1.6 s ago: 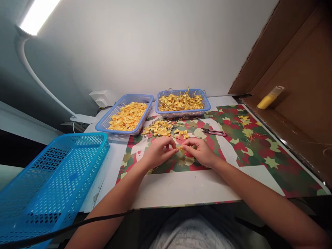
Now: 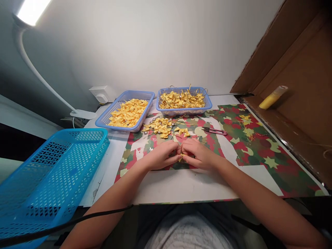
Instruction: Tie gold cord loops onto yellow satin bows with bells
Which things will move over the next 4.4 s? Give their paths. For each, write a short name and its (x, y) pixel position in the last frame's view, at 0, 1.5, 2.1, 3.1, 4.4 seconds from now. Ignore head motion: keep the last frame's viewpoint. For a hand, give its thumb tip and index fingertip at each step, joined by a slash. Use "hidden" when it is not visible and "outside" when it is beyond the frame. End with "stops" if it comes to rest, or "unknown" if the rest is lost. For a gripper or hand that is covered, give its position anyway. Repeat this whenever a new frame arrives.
yellow satin bow with gold cord: (181, 157) (186, 138) (186, 138) hidden hidden
yellow satin bow with gold cord: hidden (167, 133) (167, 133) (182, 145) (181, 151)
left hand: (181, 156)/(177, 157) (166, 137)/(164, 140) (165, 136)/(166, 135) (183, 145)/(181, 137) (178, 150)/(176, 152)
right hand: (183, 156)/(189, 158) (187, 139)/(186, 140) (187, 141)/(185, 142) (183, 146)/(189, 151) (186, 150)/(184, 151)

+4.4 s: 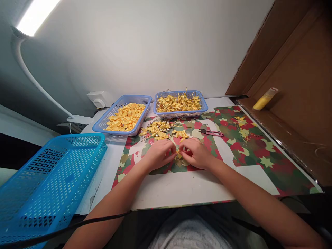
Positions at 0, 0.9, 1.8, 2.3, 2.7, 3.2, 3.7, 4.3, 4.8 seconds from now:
yellow satin bow with gold cord: (178, 154) (180, 154) (178, 143) (176, 150) (177, 151) hidden hidden hidden hidden
yellow satin bow with gold cord: hidden hidden hidden hidden hidden (165, 136) (178, 146) (177, 150) (178, 160)
left hand: (176, 153)/(173, 155) (178, 149)/(173, 149) (177, 144)/(176, 139) (174, 150)/(171, 152) (173, 149)/(170, 152) (164, 140)/(162, 141) (176, 147)/(174, 150) (174, 150)/(172, 153) (178, 154)/(172, 159)
right hand: (183, 152)/(181, 153) (182, 153)/(188, 154) (181, 144)/(179, 142) (183, 150)/(181, 153) (182, 150)/(183, 153) (190, 136)/(188, 129) (182, 146)/(182, 148) (182, 150)/(181, 152) (179, 155)/(182, 159)

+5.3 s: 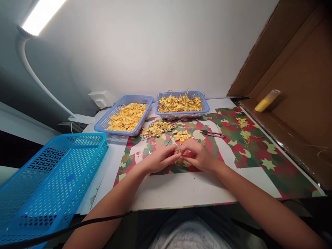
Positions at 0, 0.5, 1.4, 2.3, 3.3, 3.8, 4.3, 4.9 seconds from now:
yellow satin bow with gold cord: hidden hidden (157, 134) (177, 151) (179, 150) (179, 157) hidden hidden
yellow satin bow with gold cord: hidden hidden hidden hidden hidden hidden (171, 150) (178, 150)
left hand: (180, 155)/(174, 160) (179, 157)/(172, 161) (155, 135)/(155, 134) (180, 151)/(181, 149) (176, 152)/(174, 154) (176, 152)/(172, 156) (170, 154)/(169, 152) (180, 151)/(178, 151)
right hand: (180, 156)/(182, 157) (180, 159)/(185, 161) (186, 145)/(186, 142) (179, 150)/(180, 147) (185, 152)/(184, 154) (181, 152)/(184, 154) (183, 148)/(181, 146) (180, 152)/(181, 150)

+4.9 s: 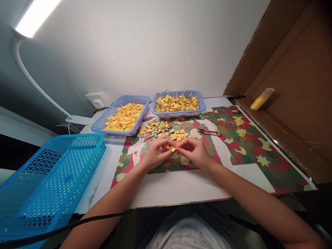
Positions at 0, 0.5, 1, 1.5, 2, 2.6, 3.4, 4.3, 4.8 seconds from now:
yellow satin bow with gold cord: hidden hidden hidden hidden (160, 131) (159, 131) (160, 134) (162, 137) (164, 141)
left hand: (176, 149)/(175, 150) (177, 150)/(175, 149) (175, 149)/(173, 151) (169, 144)/(165, 149) (159, 135)/(157, 136) (157, 129)/(156, 134) (163, 137)/(158, 135) (160, 137)/(162, 135) (162, 140)/(160, 144)
right hand: (176, 150)/(177, 148) (182, 147)/(179, 142) (180, 149)/(183, 152) (172, 144)/(178, 145) (161, 127)/(162, 126) (160, 135)/(161, 131) (160, 130)/(165, 136) (166, 136)/(168, 136) (166, 138)/(172, 139)

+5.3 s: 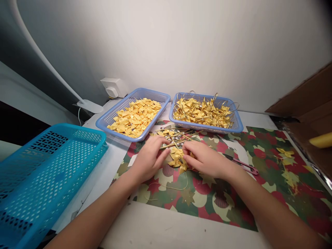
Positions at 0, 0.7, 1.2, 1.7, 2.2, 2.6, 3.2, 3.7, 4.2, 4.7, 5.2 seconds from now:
yellow satin bow with gold cord: hidden hidden (154, 144) (149, 147) (175, 153) (176, 159) (177, 165) (178, 166) (177, 166) hidden hidden
yellow satin bow with gold cord: hidden hidden hidden hidden (168, 134) (168, 134) (168, 134) (168, 134) (168, 134) (170, 135) (181, 138)
left hand: (168, 150)/(170, 147) (160, 145)/(165, 141) (156, 144)/(159, 145) (154, 143)/(162, 137) (175, 155)/(172, 153) (177, 158)/(173, 159) (175, 167)/(172, 167) (176, 167)/(171, 168) (176, 167)/(170, 168) (173, 154)/(174, 141) (168, 148)/(173, 136)
right hand: (185, 155)/(189, 160) (186, 153)/(186, 154) (182, 154)/(181, 154) (180, 156)/(174, 149) (181, 155)/(177, 156) (181, 162)/(186, 165) (182, 162)/(184, 169) (181, 163)/(187, 170) (184, 163)/(192, 170) (183, 153)/(181, 148) (181, 145)/(182, 136)

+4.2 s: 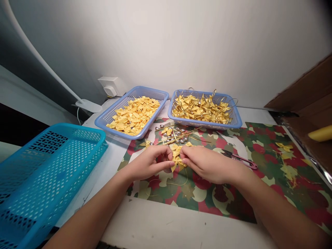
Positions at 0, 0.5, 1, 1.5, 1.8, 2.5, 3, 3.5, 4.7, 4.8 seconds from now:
yellow satin bow with gold cord: (167, 131) (169, 132) (179, 134) (175, 149) (177, 152) (177, 156) (178, 156) hidden hidden hidden
yellow satin bow with gold cord: (146, 144) (146, 144) (146, 144) (146, 144) (146, 144) (146, 144) (146, 144) (149, 144) (175, 147) (176, 151)
left hand: (175, 163)/(169, 165) (172, 151)/(173, 138) (167, 144)/(172, 132) (170, 149)/(172, 146) (172, 155)/(172, 157) (173, 155)/(171, 158) (174, 157)/(171, 160) (150, 147)/(149, 146) (171, 149)/(168, 148) (176, 153)/(173, 149)
right hand: (183, 159)/(191, 166) (182, 150)/(180, 145) (181, 141)/(182, 133) (182, 150)/(182, 152) (183, 153)/(183, 157) (181, 154)/(184, 156) (183, 157)/(190, 159) (187, 138)/(187, 133) (181, 147)/(181, 151) (178, 151)/(178, 156)

